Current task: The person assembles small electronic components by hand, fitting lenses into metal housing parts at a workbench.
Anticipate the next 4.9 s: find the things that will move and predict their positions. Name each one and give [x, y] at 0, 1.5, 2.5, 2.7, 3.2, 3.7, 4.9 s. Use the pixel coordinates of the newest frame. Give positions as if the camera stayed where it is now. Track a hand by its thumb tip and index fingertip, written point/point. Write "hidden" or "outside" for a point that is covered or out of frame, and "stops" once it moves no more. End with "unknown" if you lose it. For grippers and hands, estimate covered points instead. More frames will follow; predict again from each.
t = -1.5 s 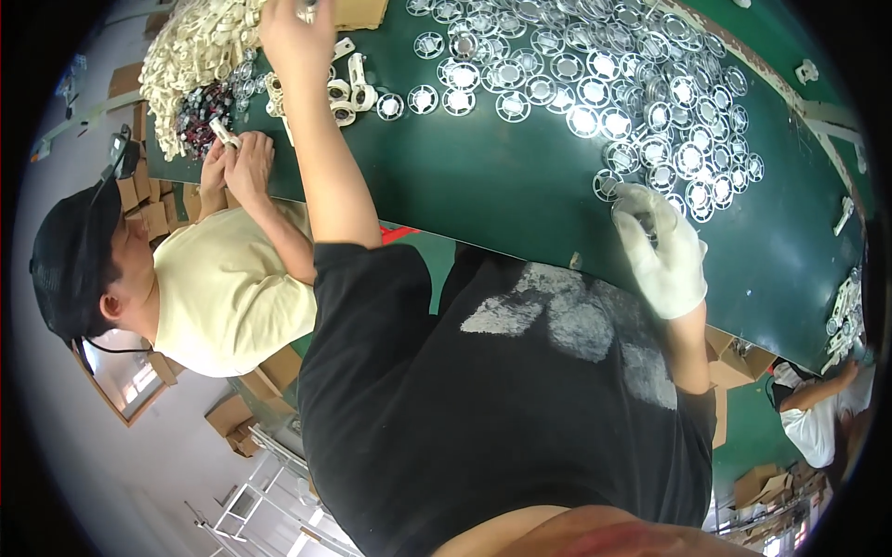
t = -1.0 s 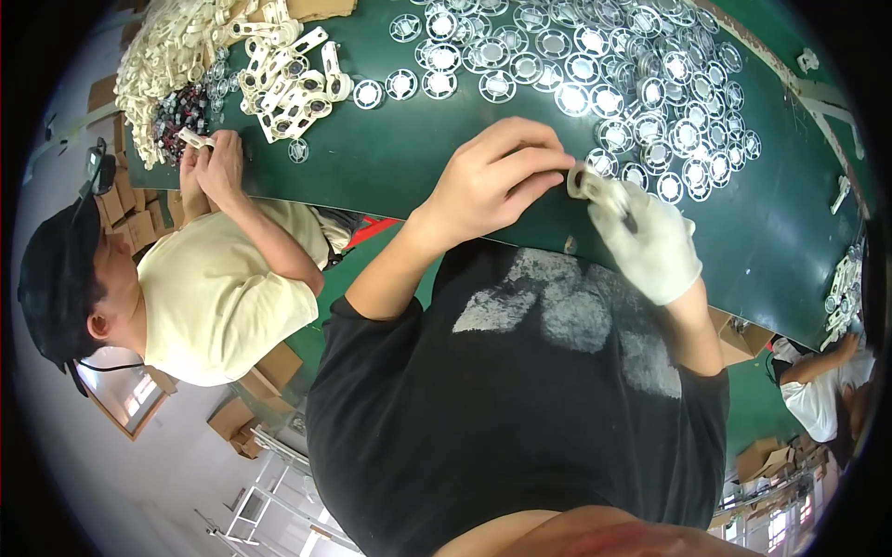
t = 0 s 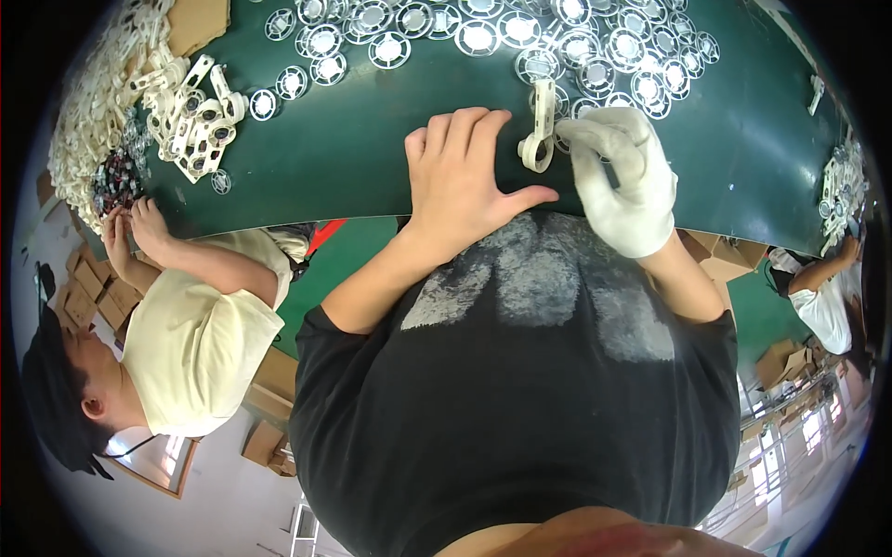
cream plastic housing: [538, 136] [579, 176] [582, 173] [590, 174] [556, 148] outside hidden
round spoked metal cover: hidden [558, 165] [556, 162] [564, 169] [555, 160] outside hidden
left hand: [540, 185]/[509, 121] [561, 201]/[570, 132] [547, 198]/[580, 133] [550, 195]/[591, 140] [574, 174]/[598, 123] outside [537, 164]/[538, 118]
right hand: [584, 146]/[567, 126] [592, 191]/[574, 218] [597, 196]/[574, 221] [590, 199]/[576, 217] [541, 168]/[543, 147] [595, 131]/[593, 86] [570, 149]/[574, 118]

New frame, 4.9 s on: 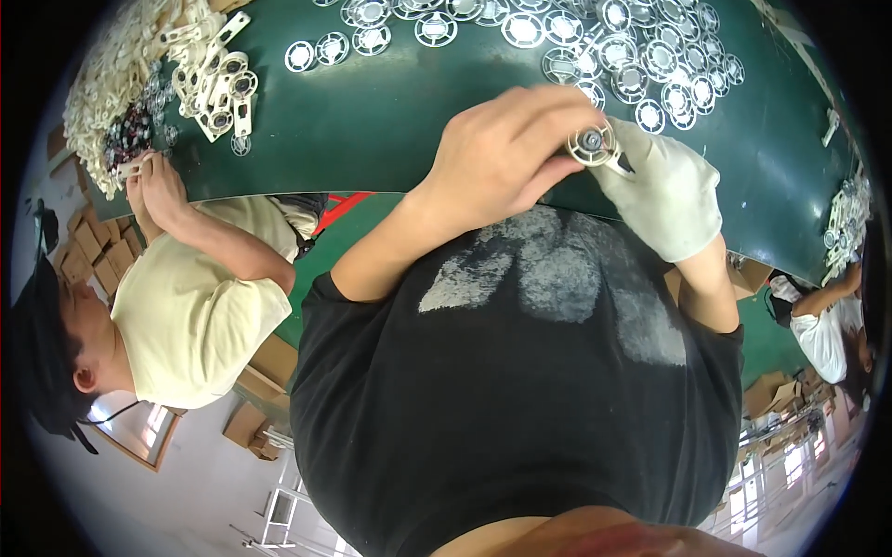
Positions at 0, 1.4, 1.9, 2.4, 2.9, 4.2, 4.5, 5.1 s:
cream plastic housing: [598, 148] [616, 153] [602, 145] outside hidden hidden hidden hidden
round spoked metal cover: hidden [598, 139] [597, 152] outside hidden hidden hidden hidden
cream plastic housing: hidden hidden hidden hidden [242, 87] [594, 121] [601, 127] [605, 148]
round spoked metal cover: [300, 57] [300, 57] [300, 57] [300, 57] [300, 57] [431, 85] [498, 92] [578, 131]
left hand: [571, 161]/[581, 115] [592, 171]/[607, 104] [613, 170]/[628, 127] outside [258, 79]/[231, 78] [427, 103]/[434, 65] [476, 114]/[498, 79] [563, 158]/[592, 139]
right hand: [603, 151]/[610, 122] [604, 157]/[602, 139] [578, 160]/[573, 137] [625, 142]/[639, 86] [614, 145]/[606, 106] [584, 150]/[583, 147] [591, 157]/[586, 153] [591, 178]/[589, 182]

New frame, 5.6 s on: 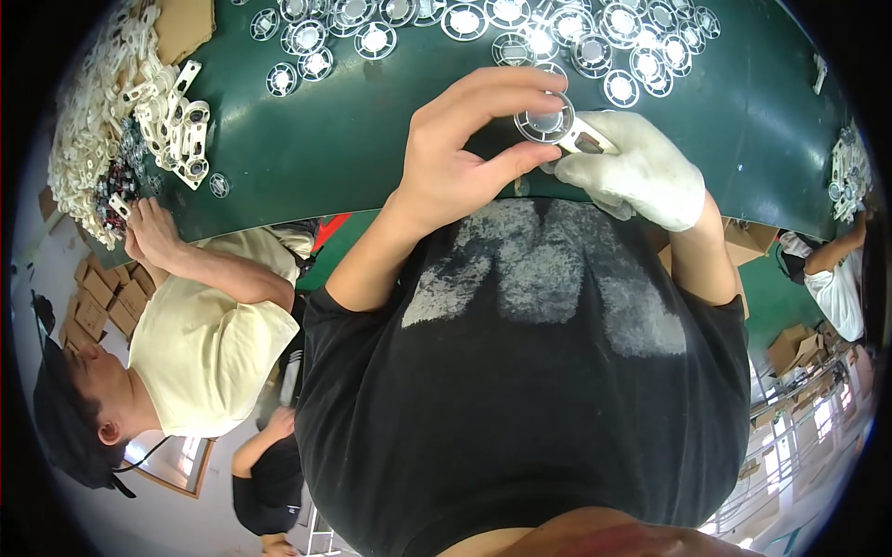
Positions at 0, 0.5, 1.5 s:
cream plastic housing: [576, 131] [577, 142] [567, 113]
left hand: [551, 153]/[560, 116] [543, 160]/[540, 121] [567, 131]/[585, 100]
right hand: [558, 166]/[574, 178] [551, 181]/[547, 180] [539, 143]/[549, 128]

